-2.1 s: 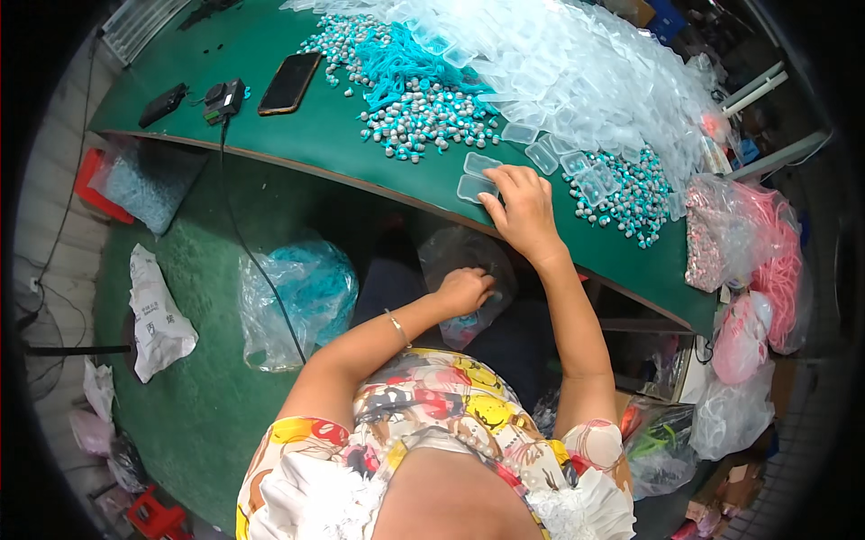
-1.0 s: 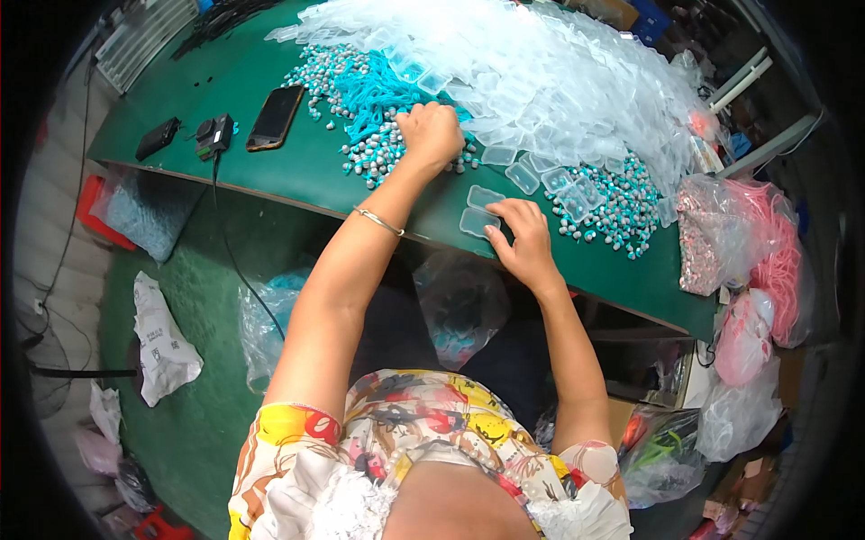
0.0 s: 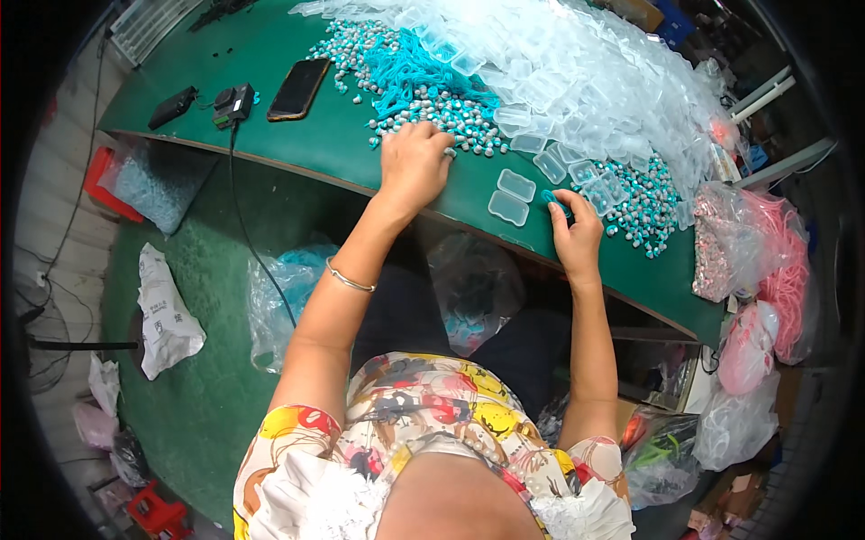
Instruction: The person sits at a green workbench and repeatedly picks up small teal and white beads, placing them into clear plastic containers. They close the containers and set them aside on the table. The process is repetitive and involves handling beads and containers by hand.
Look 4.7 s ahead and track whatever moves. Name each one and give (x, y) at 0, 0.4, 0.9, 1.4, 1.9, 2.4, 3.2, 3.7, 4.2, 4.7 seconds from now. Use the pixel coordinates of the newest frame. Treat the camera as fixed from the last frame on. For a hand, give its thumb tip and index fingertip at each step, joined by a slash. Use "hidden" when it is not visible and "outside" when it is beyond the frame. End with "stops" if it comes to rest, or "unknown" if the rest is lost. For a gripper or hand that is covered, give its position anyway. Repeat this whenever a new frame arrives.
clear plastic hinged container: (512, 197) (512, 197) (512, 197) (512, 197) (513, 197) (513, 198) (511, 199) (509, 212) (507, 215) hidden
coiled teal cord: (551, 198) (544, 203) (544, 203) (544, 203) (543, 202) (531, 195) (512, 209) (511, 213) (509, 215) hidden
left hand: (446, 156)/(450, 145) (456, 153)/(453, 152) (463, 183)/(466, 178) (499, 201)/(497, 194) (500, 213)/(499, 191) (497, 220)/(501, 186) (496, 224)/(503, 181) (502, 218)/(506, 192) (504, 219)/(495, 212) (512, 255)/(510, 244)
right hand: (551, 205)/(555, 193) (572, 205)/(576, 193) (583, 225)/(587, 218) (531, 223)/(533, 217) (550, 207)/(549, 195) (536, 208)/(540, 192) (529, 194)/(533, 178) (519, 230)/(524, 209) (517, 207)/(516, 201) (572, 142)/(569, 128)

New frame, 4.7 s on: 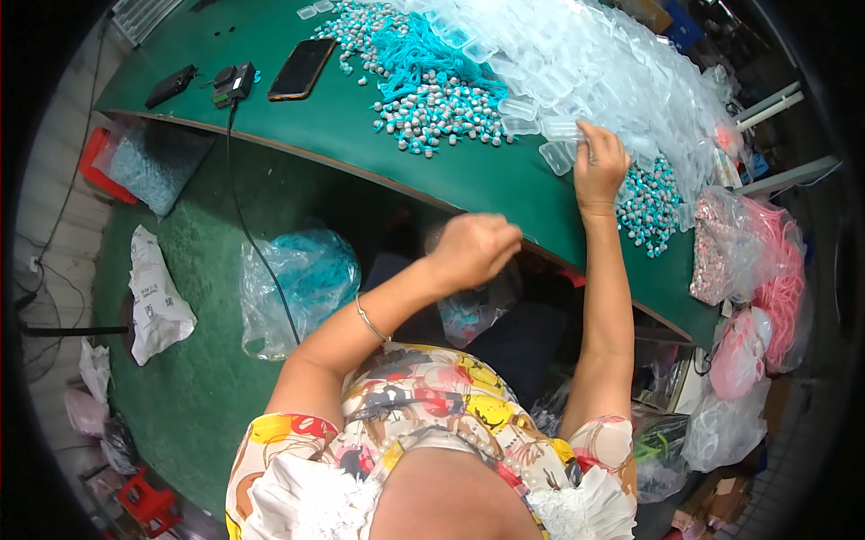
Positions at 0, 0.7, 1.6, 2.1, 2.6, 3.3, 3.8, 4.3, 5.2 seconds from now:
clear plastic hinged container: (561, 130) (527, 197) (527, 197) (527, 197) (523, 198) (524, 199) (521, 200) (522, 205) (528, 225)
coiled teal cord: hidden hidden hidden hidden hidden (535, 179) (522, 204) (520, 208) (528, 225)
left hand: (515, 248)/(513, 236) (487, 168)/(488, 165) (508, 199)/(511, 190) (515, 216)/(518, 192) (510, 222)/(514, 187) (510, 224)/(513, 190) (508, 225)/(508, 190) (514, 226)/(519, 177) (519, 230)/(511, 217)
right hand: (580, 136)/(578, 123) (608, 194)/(609, 187) (542, 220)/(550, 217) (534, 218)/(539, 216) (508, 99)/(508, 94) (555, 188)/(555, 180) (545, 199)/(542, 191) (536, 201)/(541, 188) (540, 182)/(543, 164)

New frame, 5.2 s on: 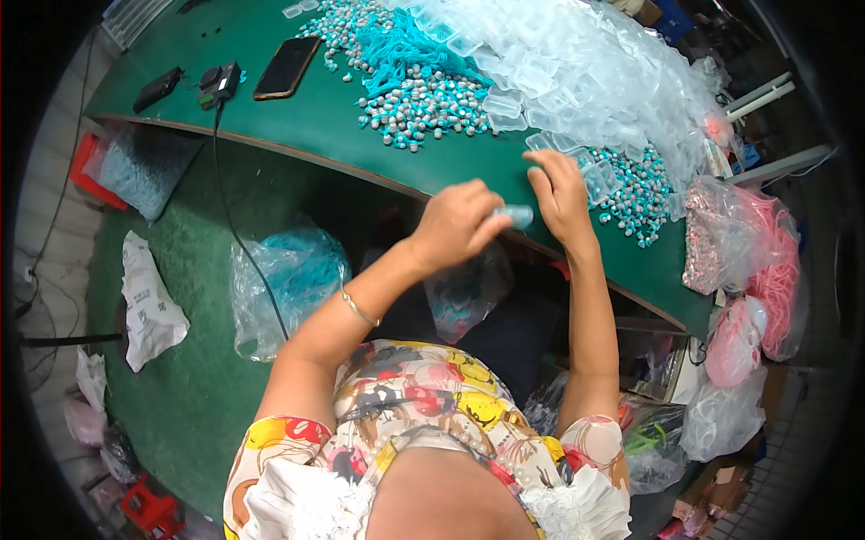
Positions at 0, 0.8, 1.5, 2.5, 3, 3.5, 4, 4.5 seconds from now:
left hand: (504, 221)/(496, 209) (599, 312)/(608, 308) (518, 298)/(538, 306) stops
right hand: (525, 172)/(527, 154) (496, 351)/(514, 337) (499, 341)/(519, 333) stops

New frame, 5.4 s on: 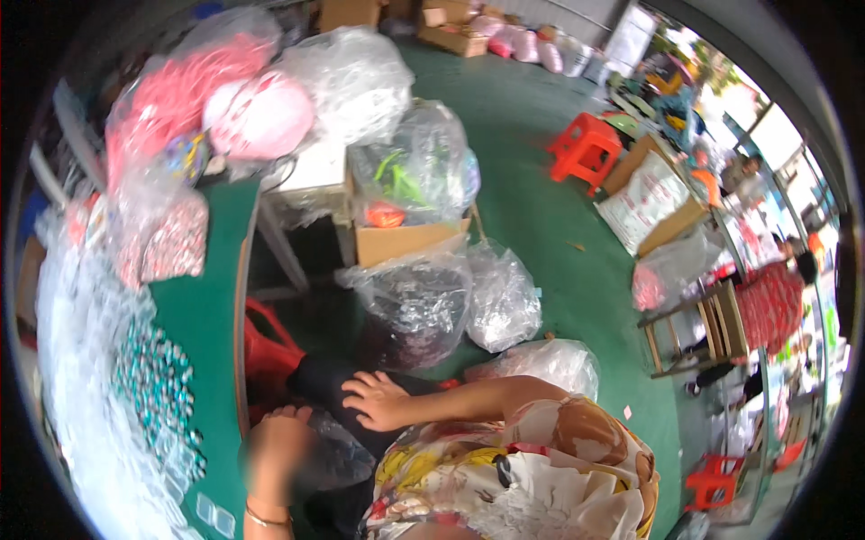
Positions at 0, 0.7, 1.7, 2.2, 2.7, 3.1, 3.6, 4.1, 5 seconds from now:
clear plastic hinged container: (215, 514) (215, 514) (215, 514) (215, 514) (215, 514) (207, 497) (220, 507) (234, 512) (229, 509)
left hand: (311, 434)/(307, 410) (330, 404)/(328, 400) (216, 532)/(210, 537) (215, 533)/(212, 537) (222, 534)/(221, 534) (238, 527)/(235, 529) (239, 530)/(235, 533) (241, 532)/(236, 534) (249, 516)/(242, 518)
right hand: (361, 418)/(348, 403) (375, 402)/(357, 391) (367, 408)/(351, 399) (368, 408)/(352, 400) (259, 488)/(247, 491) (223, 499)/(187, 484) (229, 510)/(210, 513) (211, 448)/(205, 447) (242, 505)/(240, 511)

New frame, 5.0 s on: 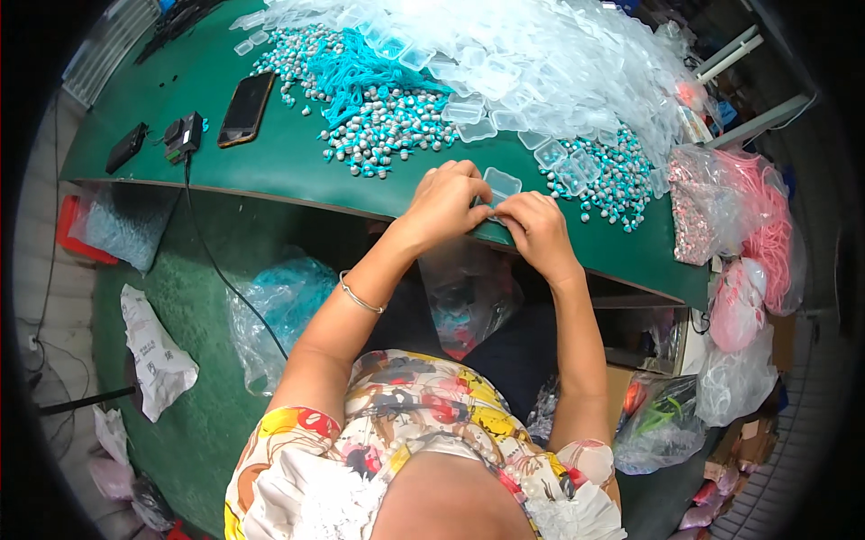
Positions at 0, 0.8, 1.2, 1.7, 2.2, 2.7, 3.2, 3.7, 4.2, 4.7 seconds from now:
coiled teal cord: hidden hidden (418, 72) (504, 140) (487, 200) (494, 201) (491, 202) (502, 204) (496, 205) (491, 203)
left hand: (485, 213)/(482, 201) (491, 225)/(488, 193) (492, 223)/(488, 186) (487, 222)/(487, 188) (483, 223)/(482, 187) (485, 223)/(484, 188) (485, 223)/(486, 185) (483, 223)/(492, 202) (483, 223)/(495, 194) (486, 217)/(480, 172)
right hand: (506, 216)/(503, 211) (436, 99)/(435, 88) (419, 82)/(422, 69) (509, 153)/(509, 141) (504, 205)/(501, 196) (512, 209)/(510, 192) (510, 212)/(508, 201) (516, 215)/(516, 205) (511, 181)/(514, 168) (511, 188)/(515, 182)

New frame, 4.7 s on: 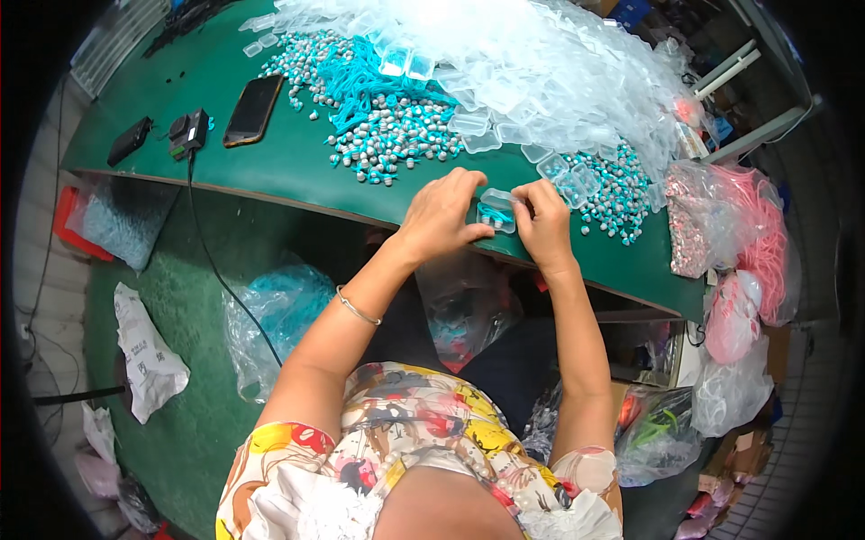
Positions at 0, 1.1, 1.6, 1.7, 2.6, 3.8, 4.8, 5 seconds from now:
clear plastic hinged container: (496, 211) (493, 210) (495, 209) (494, 211) (494, 211) (492, 222) (506, 283) hidden
coiled teal cord: (495, 215) (491, 214) (491, 213) (489, 212) hidden hidden (506, 283) hidden
left hand: (489, 228)/(485, 183) (482, 220)/(475, 203) (482, 222)/(476, 205) (481, 221)/(475, 206) (482, 215)/(481, 194) (492, 222)/(478, 215) (500, 289)/(486, 276) (484, 323)/(472, 312)
right hand: (514, 200)/(518, 195) (512, 205)/(514, 198) (512, 206)/(513, 198) (510, 209)/(511, 200) (497, 222)/(501, 203) (496, 196)/(490, 196) (504, 198)/(499, 190) (489, 201)/(486, 195)

